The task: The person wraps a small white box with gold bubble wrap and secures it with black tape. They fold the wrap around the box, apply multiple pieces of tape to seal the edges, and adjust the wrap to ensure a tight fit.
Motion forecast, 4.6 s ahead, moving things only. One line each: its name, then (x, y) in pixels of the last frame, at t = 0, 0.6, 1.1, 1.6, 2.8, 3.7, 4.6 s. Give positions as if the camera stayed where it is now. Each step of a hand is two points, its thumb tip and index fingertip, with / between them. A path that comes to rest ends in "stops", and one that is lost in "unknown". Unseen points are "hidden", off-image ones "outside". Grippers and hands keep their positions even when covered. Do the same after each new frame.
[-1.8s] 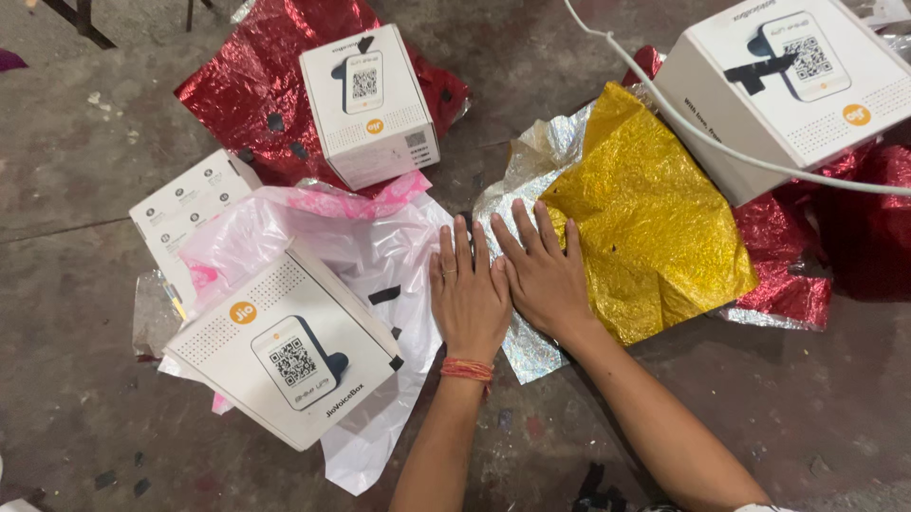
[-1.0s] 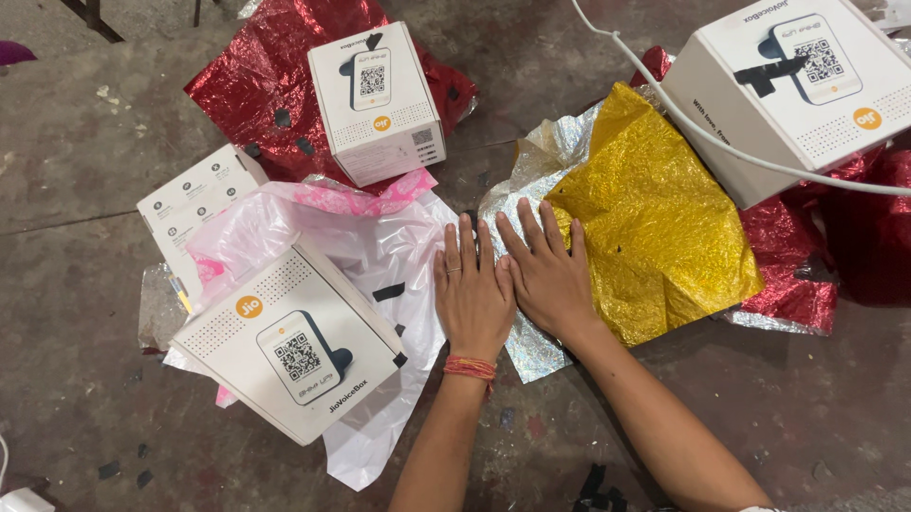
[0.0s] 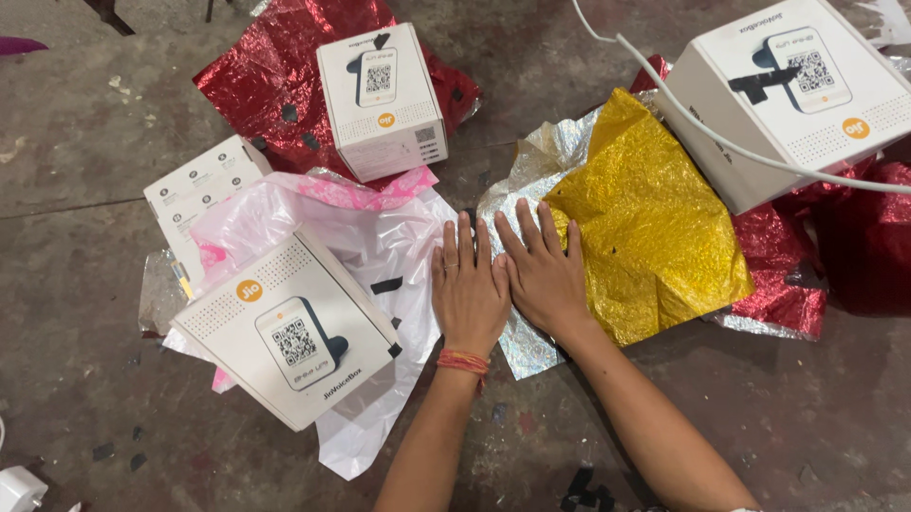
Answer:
small white Jio box: (382, 101) (382, 101) (380, 93) (452, 118) (626, 183) (696, 166) (728, 278)
gold and silver foil wrap: (626, 232) (626, 232) (626, 232) (598, 240) (543, 250) (541, 213) (527, 134)
left hand: (500, 257)/(479, 221) (482, 143)/(364, 121) (439, 126)/(360, 97) (449, 183)/(367, 147) (434, 209)/(415, 184) (463, 200)/(453, 174) (445, 158)/(436, 149)
right hand: (504, 258)/(499, 215) (500, 261)/(499, 221) (502, 262)/(499, 221) (535, 233)/(541, 178) (709, 212)/(657, 178) (762, 200)/(664, 175) (749, 216)/(673, 185)

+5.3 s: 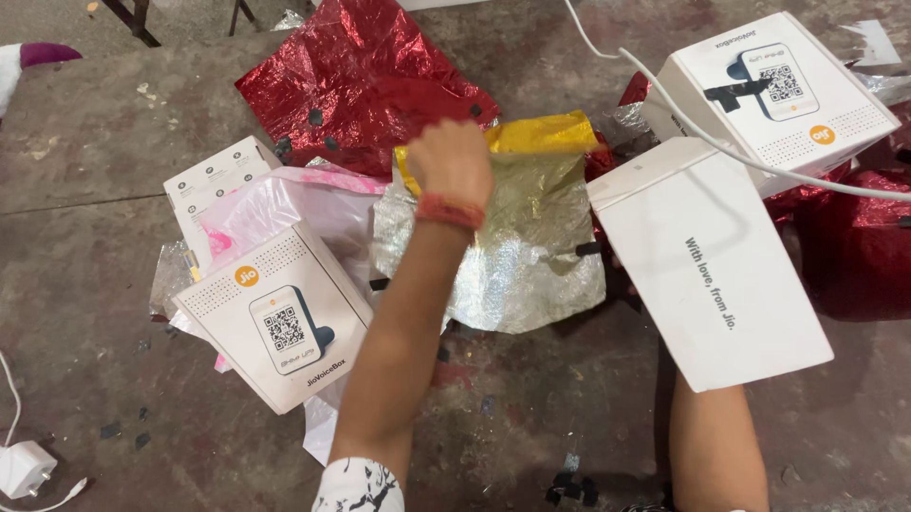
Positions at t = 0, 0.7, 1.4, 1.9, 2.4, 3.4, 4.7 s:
small white Jio box: (709, 263) (657, 219) (530, 213) (513, 220) (513, 170) (495, 164) (495, 164)
gold and silver foil wrap: (505, 220) (500, 164) (484, 157) (484, 157) (484, 157) (484, 157) (497, 201)
left hand: (467, 147)/(467, 150) (481, 204)/(488, 185) (455, 182)/(461, 165) (460, 185)/(456, 167) (446, 176)/(449, 156) (497, 212)/(488, 177) (498, 210)/(488, 172)
right hand: (732, 222)/(668, 183) (717, 222)/(666, 181) (576, 173)/(558, 154) (545, 305)/(534, 179) (536, 236)/(532, 168) (555, 95)/(557, 77) (564, 114)/(562, 101)

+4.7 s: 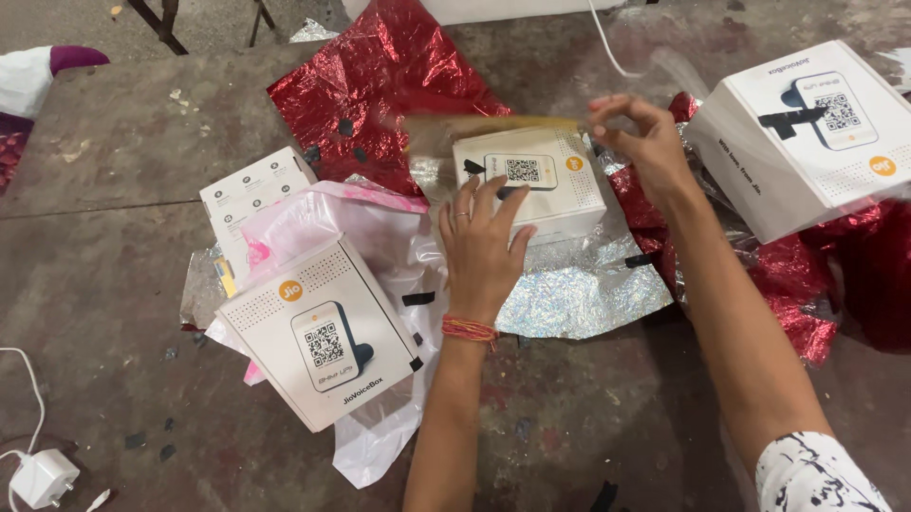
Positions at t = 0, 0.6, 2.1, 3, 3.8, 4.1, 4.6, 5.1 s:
gold and silver foil wrap: (541, 220) (538, 198) (534, 191) stops
left hand: (531, 227)/(522, 189) (518, 233)/(517, 192) (515, 227)/(518, 214) (515, 229)/(515, 215) (515, 226)/(514, 213) (515, 226)/(515, 213) (513, 228)/(515, 213) (512, 237)/(502, 220)
right hand: (597, 132)/(595, 118) (639, 169)/(602, 156) (536, 239)/(536, 228) (532, 228)/(537, 217) stops

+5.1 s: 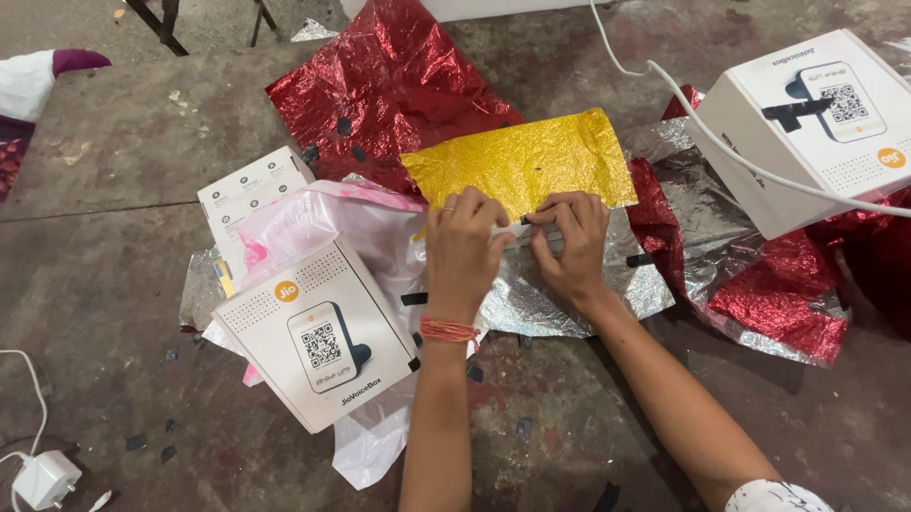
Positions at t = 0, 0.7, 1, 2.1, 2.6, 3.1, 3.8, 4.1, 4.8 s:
piece of black tape: (525, 220) (527, 218) (528, 218) (523, 220) hidden hidden (505, 199) stops
left hand: (513, 237)/(502, 220) (516, 228)/(520, 213) (516, 228)/(517, 215) (517, 228)/(514, 223) (548, 264)/(507, 205) (519, 249)/(516, 228) (461, 232)/(449, 220) (473, 203)/(474, 197) (496, 215)/(498, 191)
right hand: (534, 228)/(535, 218) (533, 226)/(538, 215) (537, 223)/(535, 214) (587, 311)/(582, 296) (565, 186)/(574, 182) (565, 181)/(576, 179) (561, 181)/(572, 177) (558, 180)/(571, 175) (552, 176)/(554, 170)

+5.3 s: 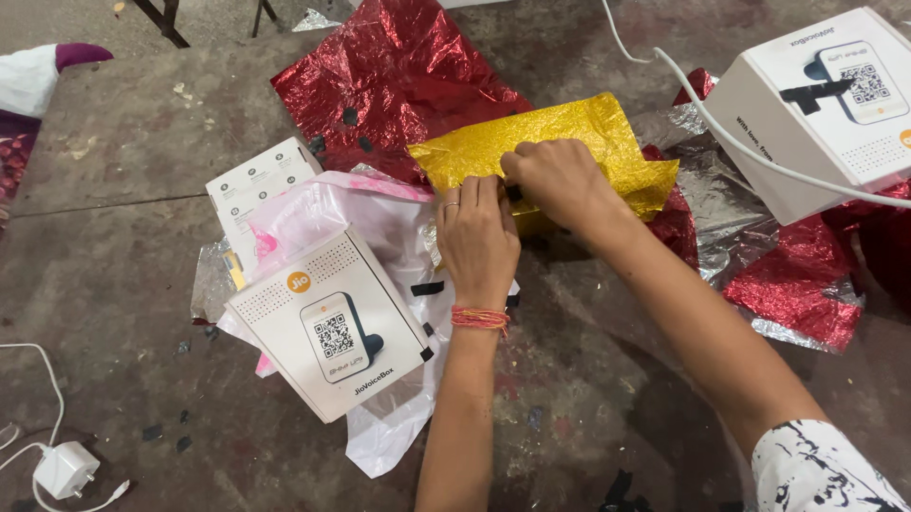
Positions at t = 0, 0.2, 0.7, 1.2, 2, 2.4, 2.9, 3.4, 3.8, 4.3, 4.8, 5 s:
left hand: (502, 202)/(496, 185) (503, 203)/(493, 186) (503, 202)/(493, 187) (503, 201)/(493, 186) (504, 203)/(497, 197) (503, 203)/(495, 195) (503, 204)/(495, 194) (504, 205)/(509, 189) (509, 207)/(524, 189) (520, 206)/(535, 190) stops
right hand: (520, 174)/(520, 171) (521, 176)/(524, 175) (519, 178)/(522, 175) (518, 175)/(521, 174) (515, 175)/(520, 169) (520, 173)/(522, 171) (520, 170)/(522, 169) (520, 156)/(519, 148) (576, 211)/(585, 197) (600, 181)/(602, 174) (569, 240)/(565, 240) (554, 238)/(550, 241)

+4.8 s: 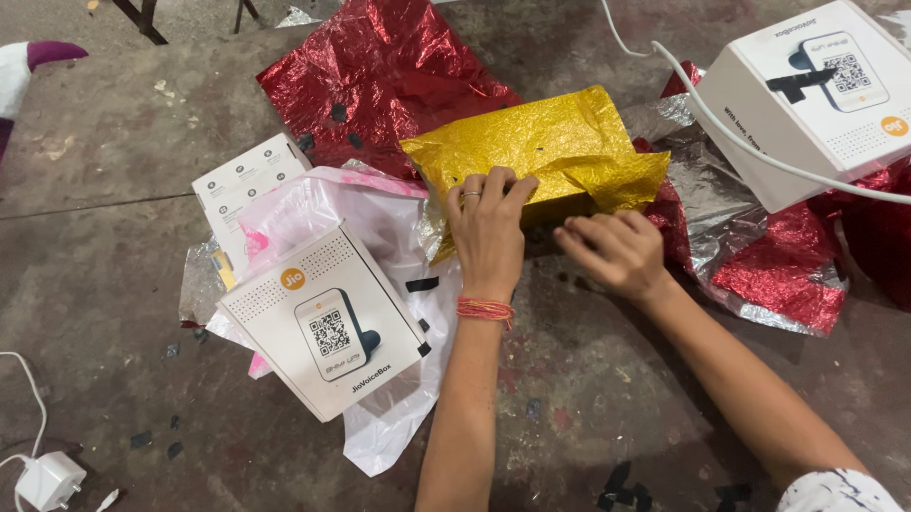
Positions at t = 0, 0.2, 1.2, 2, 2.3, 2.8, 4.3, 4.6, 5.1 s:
small white Jio box: hidden hidden hidden hidden hidden hidden (529, 118) (545, 154) (525, 186)
gold and silver foil wrap: (530, 156) (529, 156) (519, 149) (522, 149) (521, 147) (517, 145) (535, 163) (544, 181) (535, 197)
left hand: (513, 202)/(532, 181) (513, 203)/(533, 182) (514, 205)/(531, 178) (509, 207)/(531, 177) (508, 206)/(528, 175) (507, 202)/(526, 164) (535, 208)/(462, 159) (540, 233)/(469, 152) (452, 183)/(403, 140)
right hand: (567, 232)/(564, 232) (552, 231)/(548, 234) (565, 223)/(561, 213) (623, 137)/(637, 108) (648, 94)/(659, 75) (575, 186)/(574, 169) (578, 185)/(620, 124) (583, 222)/(627, 118) (580, 236)/(610, 126)

